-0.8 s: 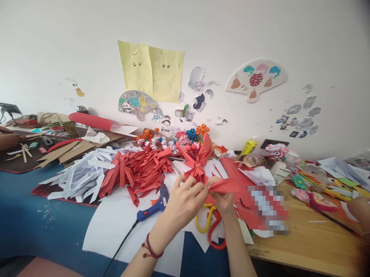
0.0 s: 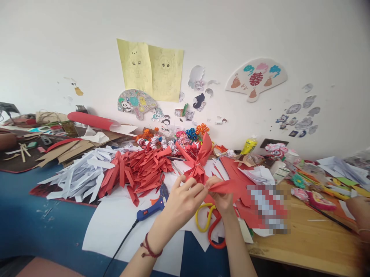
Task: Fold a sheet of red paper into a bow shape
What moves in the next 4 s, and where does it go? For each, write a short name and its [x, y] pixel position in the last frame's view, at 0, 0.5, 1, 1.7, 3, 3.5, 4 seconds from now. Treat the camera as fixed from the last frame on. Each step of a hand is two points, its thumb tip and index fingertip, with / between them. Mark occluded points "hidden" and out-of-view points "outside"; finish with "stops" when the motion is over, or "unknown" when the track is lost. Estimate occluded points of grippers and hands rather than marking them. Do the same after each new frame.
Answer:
red paper bow: [213, 187] [212, 187] [213, 185] [215, 185] [215, 184] [226, 180] [220, 183]
left hand: [204, 189]/[204, 193] [202, 189]/[204, 191] [203, 188]/[207, 189] [206, 187]/[210, 188] [202, 184]/[205, 184] unknown
right hand: [209, 188]/[208, 190] [211, 186]/[208, 189] [209, 186]/[208, 185] [207, 188]/[207, 184] [215, 183]/[214, 184] [223, 177]/[225, 178] [215, 181]/[217, 182]

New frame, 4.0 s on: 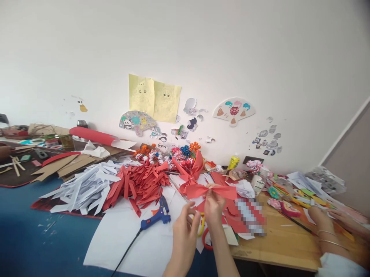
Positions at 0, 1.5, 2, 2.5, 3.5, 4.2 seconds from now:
red paper bow: [211, 191] [193, 174] [186, 178] [186, 224] [183, 251] [187, 256]
right hand: [207, 189]/[209, 190] [191, 171]/[191, 169] [186, 174]/[184, 175] [183, 219]/[186, 223] [182, 243]/[183, 249] [186, 246]/[188, 252]

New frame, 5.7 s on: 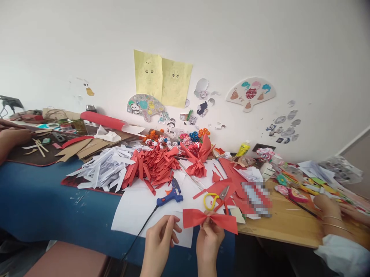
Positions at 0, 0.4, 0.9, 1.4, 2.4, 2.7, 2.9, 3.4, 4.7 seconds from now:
red paper bow: [209, 218] [205, 222] [201, 228] [195, 223] [197, 223] [199, 223] [199, 224] [200, 222] [194, 219]
left hand: [173, 216]/[178, 222] [169, 222]/[173, 224] [192, 229]/[198, 228] [193, 224]/[192, 229] [194, 225]/[194, 228] [197, 227]/[197, 229] [201, 225]/[199, 230] [201, 222]/[204, 229] [195, 216]/[194, 222]
right hand: [206, 214]/[206, 216] [205, 219]/[204, 220] [200, 229]/[199, 227] [197, 228]/[196, 230] [199, 229]/[195, 226] [201, 227]/[196, 218] [204, 223]/[195, 220] [203, 216]/[196, 219] [196, 222]/[196, 224]

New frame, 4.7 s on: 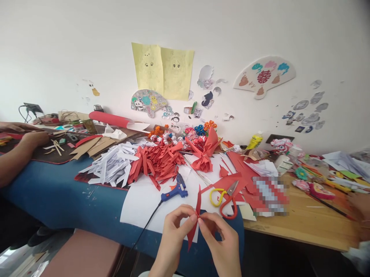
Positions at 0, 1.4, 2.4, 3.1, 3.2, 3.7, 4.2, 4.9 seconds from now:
red paper bow: [197, 216] [196, 223] [199, 226] [197, 219] [197, 219] [197, 221] [194, 226] [195, 224]
thin silver twist tie: hidden hidden [188, 207] [191, 209] [192, 209] [194, 208] [197, 222] [197, 222]
left hand: [197, 214]/[196, 219] [195, 222]/[197, 228] [198, 222]/[206, 236] [194, 223]/[196, 228] [194, 223]/[196, 230] [196, 224]/[197, 231] [194, 223]/[197, 234] [194, 223]/[197, 230]

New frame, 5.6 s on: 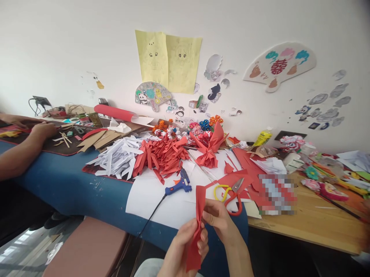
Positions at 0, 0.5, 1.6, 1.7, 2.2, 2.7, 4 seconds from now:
red paper bow: [199, 223] [200, 225] [201, 225] [201, 225] [201, 223] [205, 217] [208, 220]
left hand: [198, 220]/[203, 227] [200, 221]/[204, 230] [203, 221]/[204, 233] [202, 221]/[204, 233] [202, 217]/[204, 230] [195, 226]/[193, 210] [193, 212]/[192, 201]
right hand: [202, 212]/[198, 217] [202, 215]/[199, 218] [200, 228]/[201, 224] [201, 228]/[200, 224] [202, 226]/[201, 224] [205, 214]/[205, 216] [209, 218]/[209, 220]

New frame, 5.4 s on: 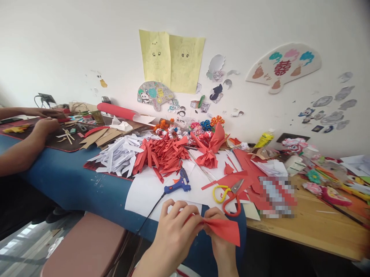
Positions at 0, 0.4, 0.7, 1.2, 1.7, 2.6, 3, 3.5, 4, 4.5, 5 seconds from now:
red paper bow: [207, 222] [206, 221] [208, 220] [208, 221] [208, 221] [200, 219] [200, 224] [202, 229] [199, 220] stops
thin silver twist tie: hidden hidden hidden hidden hidden hidden hidden [193, 201] [195, 213] [198, 227] [199, 228]
left hand: [202, 219]/[204, 221] [194, 216]/[199, 218] [196, 217]/[199, 221] [198, 222]/[199, 226] [198, 222]/[200, 228] [198, 219]/[199, 224] [200, 220]/[198, 228] [203, 230]/[200, 241] [196, 215]/[196, 228] [197, 217]/[195, 225] [196, 217]/[197, 222]
right hand: [201, 221]/[204, 226] [209, 224]/[204, 227] [208, 216]/[204, 224] [207, 217]/[204, 228] [207, 217]/[203, 230] [200, 223]/[199, 226] [202, 221]/[195, 215] [204, 228]/[199, 229] [199, 216]/[206, 222] [198, 221]/[197, 222] [200, 219]/[200, 223]

